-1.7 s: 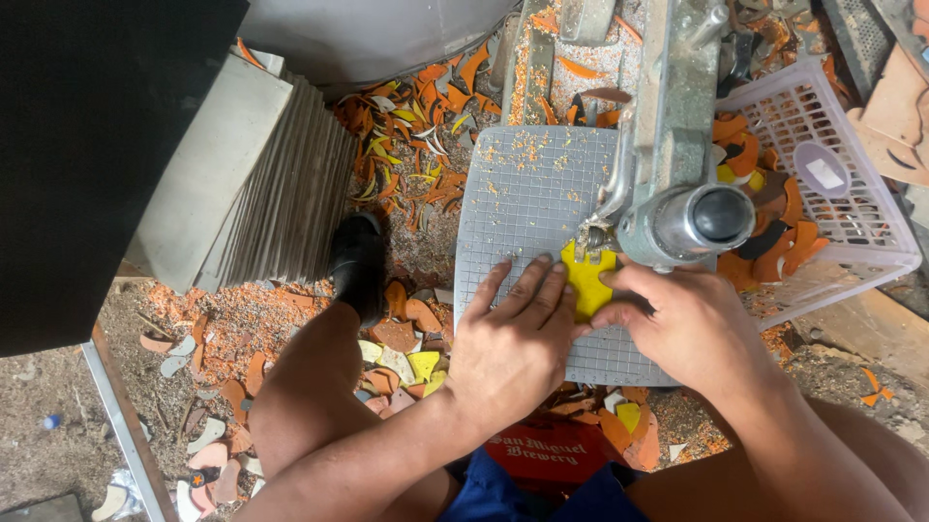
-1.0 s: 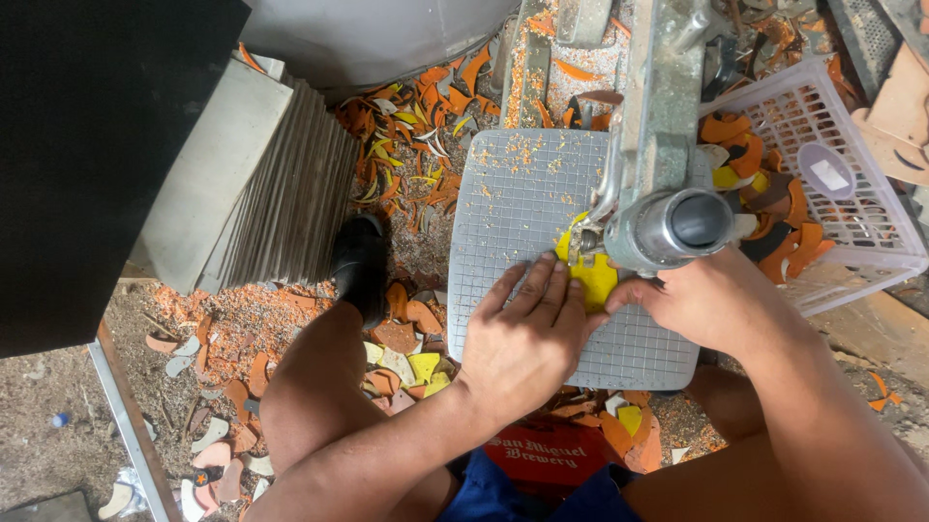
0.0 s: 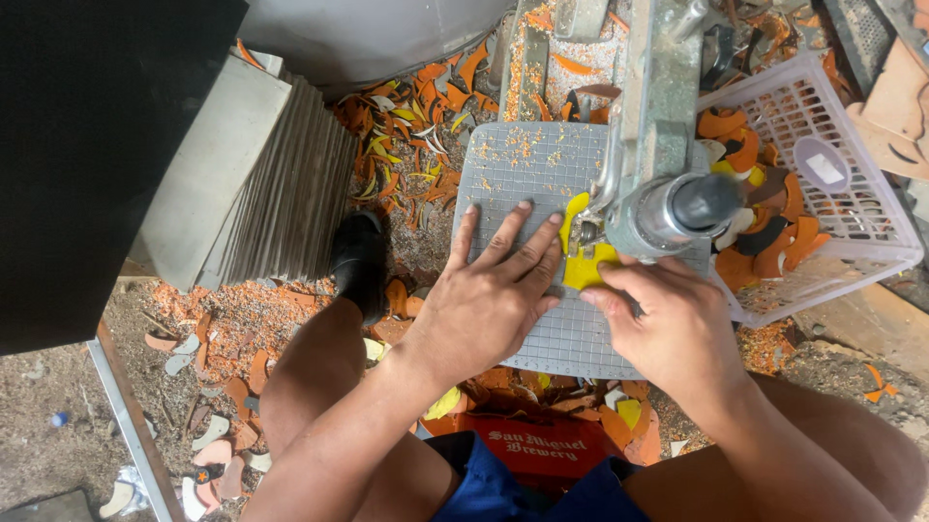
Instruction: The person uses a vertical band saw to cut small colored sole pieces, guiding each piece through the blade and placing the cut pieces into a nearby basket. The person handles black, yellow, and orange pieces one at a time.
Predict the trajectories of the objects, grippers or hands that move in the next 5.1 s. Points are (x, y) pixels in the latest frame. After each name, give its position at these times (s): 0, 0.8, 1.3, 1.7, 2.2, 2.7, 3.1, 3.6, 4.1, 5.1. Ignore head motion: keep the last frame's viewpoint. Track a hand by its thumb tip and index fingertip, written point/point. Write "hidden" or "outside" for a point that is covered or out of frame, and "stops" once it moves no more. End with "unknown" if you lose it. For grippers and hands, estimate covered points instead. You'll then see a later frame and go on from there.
yellow sole piece: (584, 244) (580, 224) (576, 212) (574, 200) (573, 193) (581, 157) (793, 147) hidden hidden (759, 171)
left hand: (553, 306)/(555, 246) (561, 299)/(553, 240) (561, 292)/(552, 231) (565, 288)/(550, 226) (566, 284)/(549, 218) (534, 238)/(563, 191) (445, 125)/(409, 61) (461, 215)/(446, 160) (455, 224)/(436, 161) (469, 238)/(460, 183)
right hand: (592, 293)/(598, 274) (610, 270)/(610, 247) (608, 259)/(615, 241) (619, 246)/(618, 220) (610, 241)/(622, 221) (631, 210)/(639, 197) (805, 178)/(866, 161) (596, 252)/(613, 224) (488, 316)/(488, 284) (620, 349)/(634, 304)

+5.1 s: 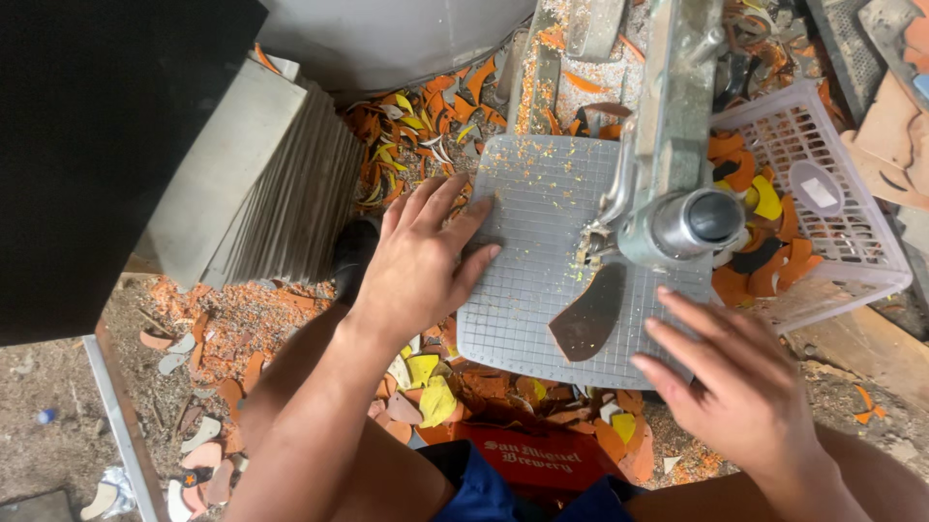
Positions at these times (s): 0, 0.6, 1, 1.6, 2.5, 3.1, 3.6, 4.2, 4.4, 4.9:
black sole piece: (589, 313) (599, 311) (596, 306) (596, 305) (594, 299) (591, 293) (591, 289) (598, 284) (601, 282) (601, 273)
left hand: (491, 252)/(485, 199) (573, 375)/(580, 314) (569, 367)/(573, 310) (570, 359)/(575, 307) (584, 350)/(580, 293) (562, 357)/(566, 282) (544, 331)/(560, 271) (580, 357)/(583, 245) (584, 353)/(583, 241) (588, 339)/(582, 229)
right hand: (636, 366)/(652, 321) (598, 364)/(611, 315) (596, 353)/(606, 305) (593, 347)/(606, 302) (602, 333)/(608, 299) (609, 322)/(624, 291) (569, 328)/(602, 311) (591, 328)/(611, 309) (596, 325)/(614, 306) (599, 317)/(618, 296)

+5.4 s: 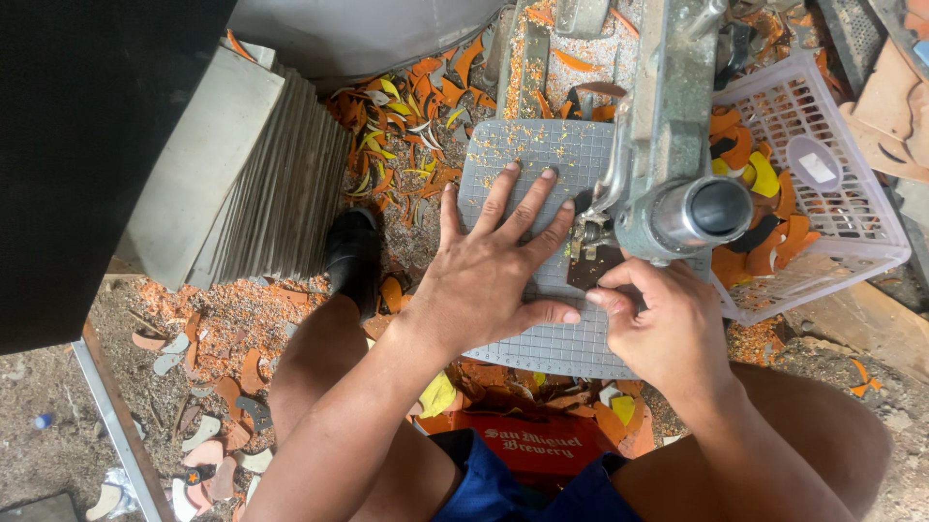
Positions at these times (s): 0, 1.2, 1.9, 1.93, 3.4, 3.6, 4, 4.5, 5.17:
black sole piece: (588, 245) (586, 218) (581, 199) (582, 199) (800, 141) hidden hidden hidden hidden
small dark offcut: hidden hidden hidden hidden (568, 222) (546, 225) hidden hidden hidden
left hand: (576, 326)/(566, 209) (587, 314)/(554, 200) (595, 305)/(550, 192) (595, 304)/(549, 192) (559, 230)/(568, 218) (519, 214)/(544, 210) (432, 153)/(413, 133) (445, 250)/(442, 210) (444, 247)/(438, 216)
right hand: (600, 291)/(609, 283) (624, 265)/(622, 251) (633, 255)/(623, 240) (633, 255)/(624, 240) (829, 172)/(898, 145) (863, 217)/(895, 213) (673, 290)/(689, 279) (461, 355)/(473, 342) (482, 354)/(488, 342)

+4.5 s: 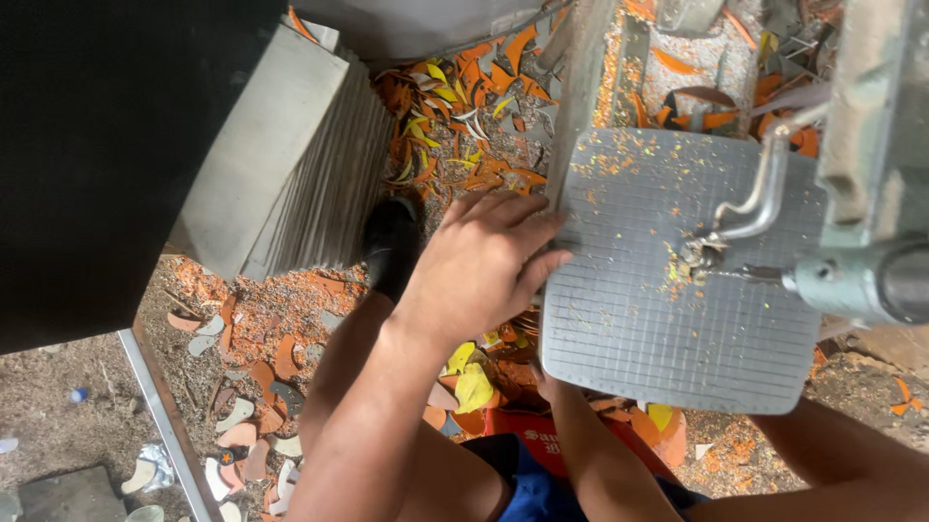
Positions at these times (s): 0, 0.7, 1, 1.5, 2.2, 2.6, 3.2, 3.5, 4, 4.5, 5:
orange sole piece: hidden hidden (557, 412) (710, 340) (705, 326) (715, 323) (720, 321) (719, 318) (720, 314) (721, 311) (728, 305)
left hand: (563, 259)/(560, 215) (565, 256)/(556, 221) (582, 256)/(576, 221) (681, 366)/(678, 322) (688, 378)/(685, 314) (697, 371)/(691, 314) (704, 366)/(696, 311) (707, 364)/(696, 311) (713, 361)/(696, 304) (718, 355)/(698, 301) (728, 347)/(703, 298)
right hand: (516, 359)/(527, 347) (536, 359)/(542, 347) (565, 403)/(561, 387) (741, 349)/(745, 311) (726, 353)/(739, 322) (729, 353)/(744, 320) (732, 342)/(742, 314) (739, 336)/(737, 309) (740, 331)/(741, 307) (758, 322)/(745, 299) (757, 312)/(758, 297)

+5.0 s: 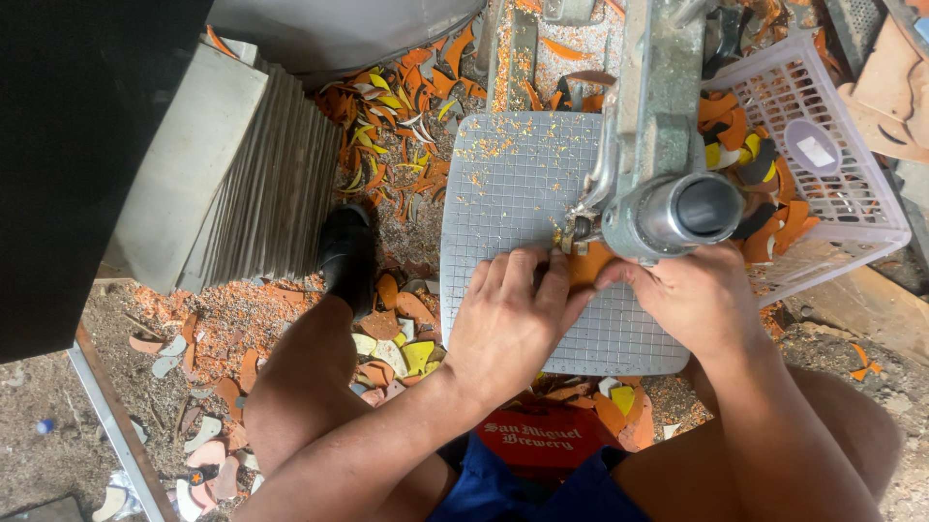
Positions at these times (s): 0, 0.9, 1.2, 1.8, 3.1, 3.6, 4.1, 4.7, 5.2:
orange sole piece: (586, 264) (586, 263) (586, 256) (584, 243) (575, 224) (571, 211) (562, 187) (548, 146) (729, 105)
left hand: (585, 301)/(559, 258) (575, 308)/(560, 275) (584, 303)/(564, 272) (590, 293)/(569, 268) (535, 258)/(548, 210) (536, 254)/(541, 208) (534, 253)/(533, 200) (512, 240)/(519, 192) (533, 228)/(553, 212)
right hand: (620, 269)/(613, 254) (603, 291)/(619, 268) (610, 282)/(620, 261) (611, 271)/(620, 259) (572, 281)/(620, 282) (583, 268)/(601, 224) (596, 252)/(605, 205) (671, 101)/(627, 100) (725, 131)/(763, 96)

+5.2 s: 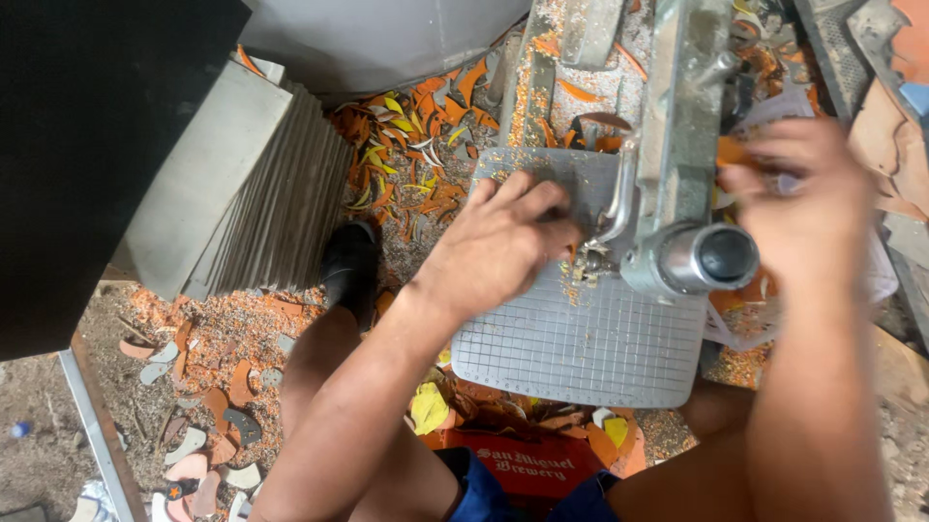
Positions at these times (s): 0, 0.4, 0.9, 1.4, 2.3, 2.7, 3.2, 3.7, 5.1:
yellow sole piece: hidden hidden hidden hidden (541, 465) (599, 342) (574, 332) (577, 321) (586, 313)
left hand: (552, 254)/(572, 241) (561, 255)/(560, 233) (433, 170)/(426, 113) (450, 268)/(440, 240) (468, 279)/(465, 252) (542, 366)/(562, 322) (514, 329)/(553, 312) (522, 310)/(553, 298) (525, 300)/(559, 288)
right hand: (734, 176)/(770, 147) (825, 250)/(853, 250) (703, 305)/(722, 281) (561, 293)/(569, 274) (569, 462)/(564, 436) (630, 348)/(659, 298) (612, 358)/(603, 327) (614, 347)/(606, 321) (602, 334)/(613, 312)

